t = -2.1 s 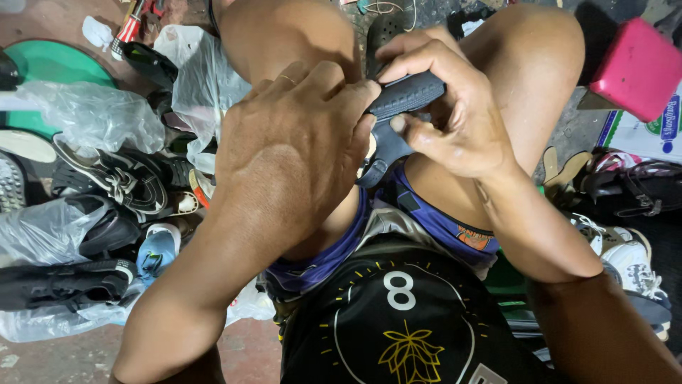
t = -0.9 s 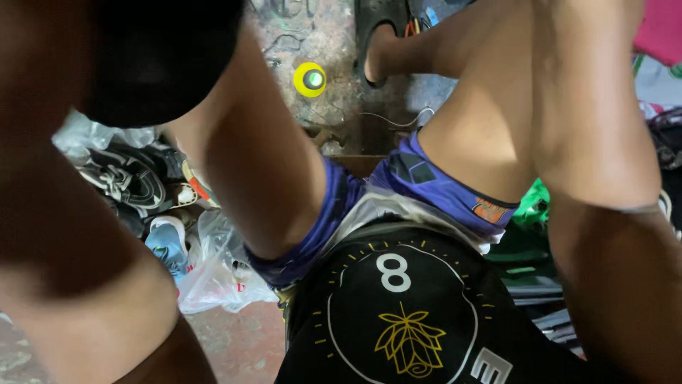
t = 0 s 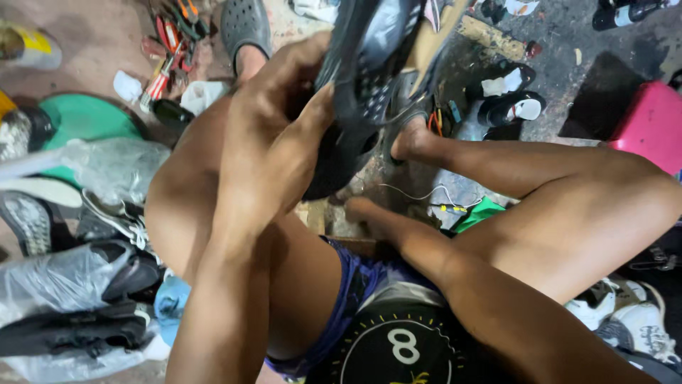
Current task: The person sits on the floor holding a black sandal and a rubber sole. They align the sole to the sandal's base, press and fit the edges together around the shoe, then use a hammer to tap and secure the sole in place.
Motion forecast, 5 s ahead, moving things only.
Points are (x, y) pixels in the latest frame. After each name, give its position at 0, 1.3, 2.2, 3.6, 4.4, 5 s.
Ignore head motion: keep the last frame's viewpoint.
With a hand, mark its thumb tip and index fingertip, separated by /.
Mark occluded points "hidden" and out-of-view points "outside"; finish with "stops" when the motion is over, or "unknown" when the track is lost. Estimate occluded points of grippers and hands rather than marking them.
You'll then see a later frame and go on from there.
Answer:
black sandal: (368, 85) (394, 48) (351, 39) stops
wooden-handled hammer: hidden outside (436, 10) outside outside outside
left hand: (333, 93)/(339, 49) outside (345, 7)/outside (355, 14)/outside (352, 18)/(340, 14) (356, 18)/(339, 13)
right hand: (330, 222)/(328, 218) outside (421, 33)/outside (458, 14)/(456, 6) outside outside

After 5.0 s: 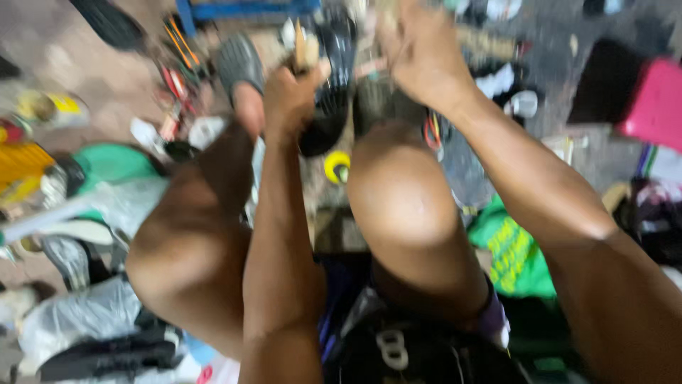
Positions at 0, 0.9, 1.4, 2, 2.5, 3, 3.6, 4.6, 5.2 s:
black sandal: (329, 77) (350, 81) (411, 114) (478, 178) (468, 237) (475, 226) (447, 226) (444, 232) (448, 234)
wooden-handled hammer: (396, 27) (519, 29) (605, 65) outside (648, 204) (582, 195) (537, 195) (530, 198) (533, 191)
left hand: (328, 64)/(314, 60) (335, 75)/(338, 67) (391, 106)/(396, 72) (462, 172)/(469, 115) (469, 248)/(459, 209) (498, 278)/(467, 189) (466, 236)/(453, 166) (459, 225)/(452, 183) (445, 263)/(427, 277)
right hand: (387, 40)/(392, 35) (483, 20)/(499, 21) (513, 95)/(568, 56) (601, 211)/(671, 175) (562, 228)/(613, 194) (523, 215)/(550, 191) (486, 217)/(508, 191) (483, 221)/(506, 198) (473, 209)/(510, 195)

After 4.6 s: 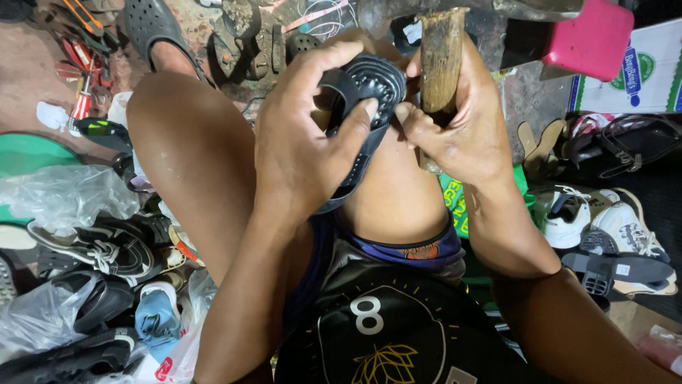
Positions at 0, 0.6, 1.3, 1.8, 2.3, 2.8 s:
black sandal: (360, 123) (360, 118) (305, 44) (227, 13) (230, 23) (235, 27)
wooden-handled hammer: (440, 69) (443, 63) (470, 26) outside outside outside
left hand: (370, 106)/(351, 51) (355, 140)/(334, 153) (289, 71)/(249, 51) outside outside outside
right hand: (402, 111)/(417, 74) (390, 98)/(422, 73) (438, 44)/(447, 18) outside outside outside

